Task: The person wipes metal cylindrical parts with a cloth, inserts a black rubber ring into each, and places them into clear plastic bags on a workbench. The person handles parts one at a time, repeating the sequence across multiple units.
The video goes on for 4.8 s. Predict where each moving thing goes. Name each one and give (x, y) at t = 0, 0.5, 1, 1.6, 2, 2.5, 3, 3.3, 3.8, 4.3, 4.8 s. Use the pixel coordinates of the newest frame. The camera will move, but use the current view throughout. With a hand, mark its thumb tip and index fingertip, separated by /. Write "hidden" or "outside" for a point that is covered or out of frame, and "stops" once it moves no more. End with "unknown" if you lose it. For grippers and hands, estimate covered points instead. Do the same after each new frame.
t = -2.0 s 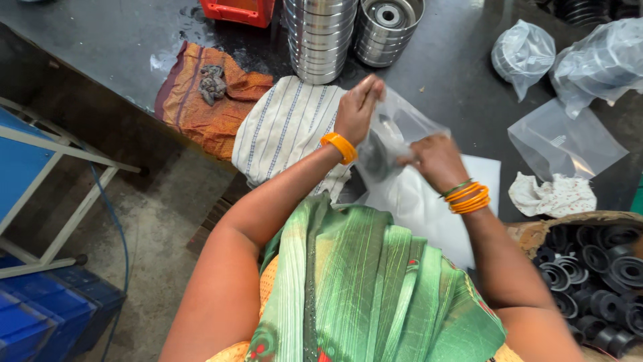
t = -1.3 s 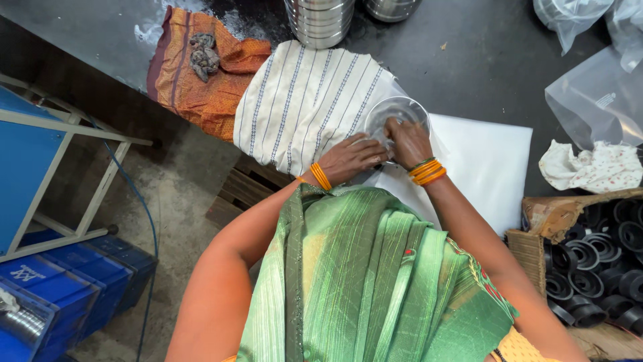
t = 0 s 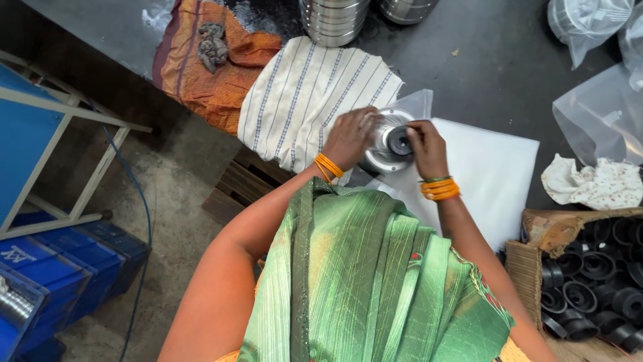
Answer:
steel cylindrical pulley: (389, 142) (386, 141) (391, 138) (396, 135) (401, 161) outside outside stops
steel cylindrical pulley: outside outside outside outside outside outside outside outside outside outside (526, 34)
clear plastic bag: (396, 133) (408, 123) (425, 82) (405, 130) (409, 154) outside outside stops
clear plastic bag: hidden hidden hidden hidden hidden hidden (473, 173) (477, 181) (443, 147) (323, 85) (380, 74)
black rubber ring: (400, 141) hidden hidden (397, 141) (395, 178) hidden hidden hidden hidden hidden hidden
left hand: (377, 138)/(380, 114) (372, 147)/(364, 120) (428, 168)/(428, 149) (386, 162)/(371, 109) (361, 172)/(372, 133) (374, 159)/(374, 130) (375, 155)/(375, 132) (371, 153)/(370, 132) (414, 157)/(413, 148) (289, 84)/(283, 76) (389, 86)/(388, 69)
right hand: (413, 131)/(412, 126) (370, 123)/(368, 113) (365, 152)/(362, 137) (420, 107)/(425, 108) (406, 158)/(414, 146) (591, 13)/outside (526, 80)/(539, 71) (439, 183)/(459, 178) (440, 155)/(444, 157) (411, 14)/outside (543, 62)/(561, 19)

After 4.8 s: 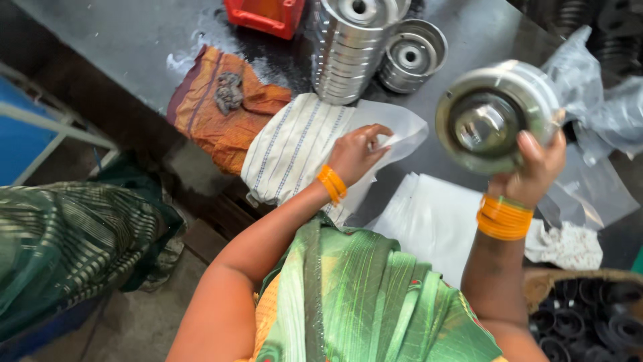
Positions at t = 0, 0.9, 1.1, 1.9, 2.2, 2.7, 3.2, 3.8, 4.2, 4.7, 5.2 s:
steel cylindrical pulley: (497, 118) (404, 199) (422, 190) (419, 185) (399, 206) (398, 187) (396, 186) (401, 173) (377, 195) (376, 200) hidden
clear plastic bag: (384, 139) (403, 158) (403, 153) (425, 185) (420, 194) (402, 189) (399, 188) (412, 173) (387, 196) (382, 197) (415, 179)
black rubber ring: hidden hidden hidden hidden hidden hidden hidden (574, 300) (430, 197) (374, 195) hidden
left hand: (388, 148)/(388, 134) (408, 154)/(420, 141) (414, 159)/(430, 140) (434, 226)/(444, 214) (421, 164)/(429, 157) (373, 198)/(377, 196) (368, 208)/(384, 201) (387, 168)/(391, 166) (347, 169)/(347, 159) (372, 208)/(371, 180) (407, 209)/(403, 207)
right hand: (512, 141)/(523, 112) (423, 213)/(427, 193) (436, 214)/(436, 193) (435, 209)/(429, 193) (408, 206)/(410, 191) (399, 189)/(402, 181) (476, 205)/(482, 195) (569, 299)/(581, 302) (450, 194)/(440, 190) (373, 179)/(373, 166) (356, 210)/(350, 184)

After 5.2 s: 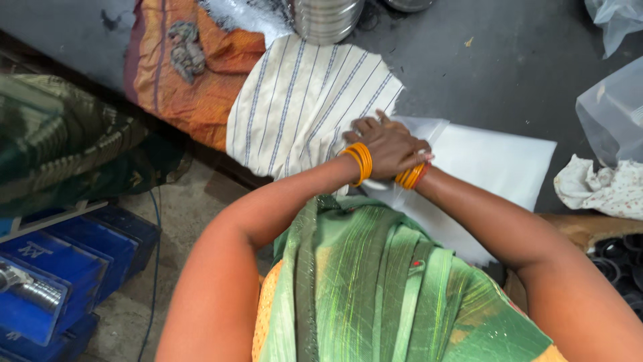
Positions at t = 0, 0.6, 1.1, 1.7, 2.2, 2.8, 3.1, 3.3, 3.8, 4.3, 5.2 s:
steel cylindrical pulley: hidden hidden (372, 177) outside outside outside stops
steel cylindrical pulley: outside outside outside outside outside outside outside outside outside outside (400, 161)
clear plastic bag: (417, 136) (412, 127) (372, 175) outside outside outside stops
clear plastic bag: hidden hidden hidden (481, 186) (481, 186) (481, 186) (483, 185) (455, 166) (330, 128) (299, 113) (358, 121)
black rubber ring: hidden hidden (386, 167) (580, 15) hidden hidden hidden hidden hidden hidden hidden
left hand: (412, 160)/(409, 155) (420, 153)/(408, 145) (357, 186)/(356, 136) (357, 177)/(353, 141) (358, 169)/(357, 143) (354, 162)/(354, 140) (355, 155)/(354, 142) (406, 169)/(403, 152) (347, 143)/(312, 133) (339, 136)/(314, 128) (392, 127)/(399, 116)
right hand: (354, 163)/(345, 133) (356, 152)/(348, 124) (390, 145)/(403, 127) (596, 24)/(641, 8) outside (469, 167)/(485, 161) (460, 185)/(466, 186) (453, 177)/(458, 178) (416, 104)/(419, 104) (409, 18)/outside (420, 168)/(423, 158)

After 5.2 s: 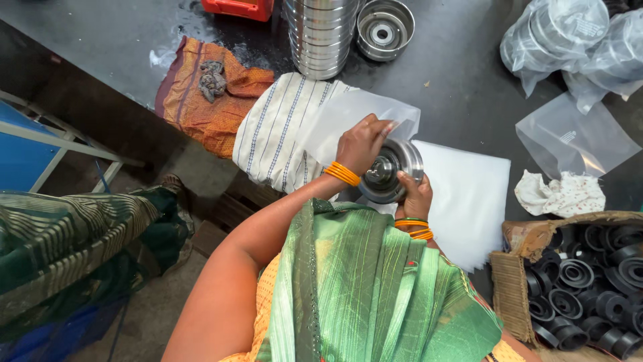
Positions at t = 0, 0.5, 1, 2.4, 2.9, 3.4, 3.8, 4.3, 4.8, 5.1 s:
steel cylindrical pulley: (390, 170) (405, 139) (452, 146) (431, 144) (416, 152) (416, 147) (439, 127) (413, 130) (392, 160) (382, 158)
clear plastic bag: (357, 123) (385, 121) (389, 122) (376, 103) (407, 109) (406, 107) (431, 90) (415, 124) (405, 150) (381, 154)
left hand: (384, 129)/(388, 122) (415, 149)/(432, 135) (386, 99)/(387, 95) (360, 130)/(394, 93) (387, 153)/(428, 115) (429, 126)/(441, 106) (431, 147)/(454, 130) (422, 193)/(433, 188) (366, 116)/(369, 126) (359, 165)/(365, 165)
right hand: (407, 171)/(410, 166) (415, 160)/(410, 149) (473, 175)/(467, 154) (453, 171)/(447, 152) (432, 173)/(436, 151) (429, 169)/(438, 143) (461, 160)/(449, 140) (432, 162)/(430, 147) (429, 147)/(430, 148) (372, 163)/(373, 153)

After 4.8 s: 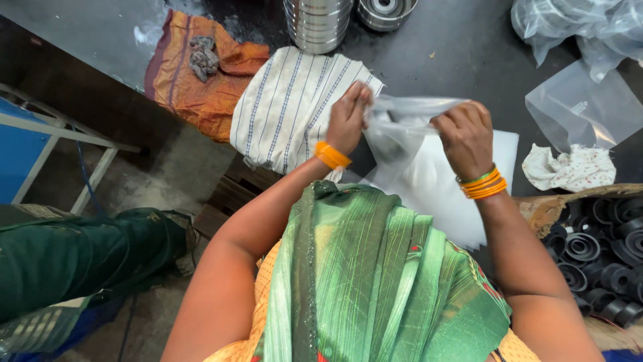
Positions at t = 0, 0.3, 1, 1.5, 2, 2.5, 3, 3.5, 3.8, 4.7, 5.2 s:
steel cylindrical pulley: (394, 141) (383, 138) (387, 132) (373, 143) (368, 139) (366, 141) (367, 139) (368, 137) (369, 136) (497, 17) (489, 30)
clear plastic bag: (407, 131) (382, 134) (388, 133) (380, 137) (375, 132) (374, 123) (385, 103) (382, 97) (375, 131) (497, 16) (487, 37)
black rubber ring: hidden hidden hidden (587, 253) (396, 129) (368, 139) (370, 139) (371, 138) (372, 137) hidden hidden
left hand: (365, 95)/(368, 105) (359, 147)/(366, 147) (375, 155)/(380, 150) (341, 124)/(345, 126) (359, 134)/(354, 106) (365, 155)/(363, 123) (387, 141)/(389, 131) (401, 128)/(394, 129) (357, 164)/(340, 112) (349, 159)/(345, 126) (354, 152)/(351, 125)
right hand: (433, 127)/(434, 127) (373, 144)/(374, 133) (570, 214)/(587, 209) (582, 239)/(595, 238) (404, 137)/(403, 121) (363, 133)/(358, 118) (340, 160)/(331, 127) (340, 145)/(331, 116) (386, 109)/(395, 101) (481, 59)/(484, 46) (438, 170)/(455, 160)

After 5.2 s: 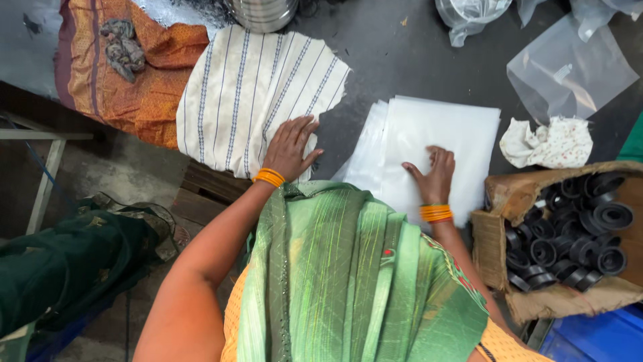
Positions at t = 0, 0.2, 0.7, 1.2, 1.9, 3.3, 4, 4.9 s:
steel cylindrical pulley: outside outside outside outside (477, 118) (361, 134) (362, 126) (327, 143)
clear plastic bag: (440, 156) (428, 159) (337, 170) (185, 111) (318, 87) (346, 153) (388, 140) (308, 165)
left hand: (322, 149)/(315, 119) (323, 143)/(318, 123) (366, 162)/(346, 143) (209, 105)/(192, 97) (364, 98)/(368, 79) (332, 157)/(343, 151) (347, 162)/(357, 158) (313, 139)/(312, 111)
right hand: (412, 156)/(429, 145) (421, 154)/(429, 153) (365, 144)/(373, 136) (332, 16)/outside (484, 154)/(491, 132) (348, 142)/(349, 131) (565, 187)/(565, 183) (328, 128)/(327, 121)

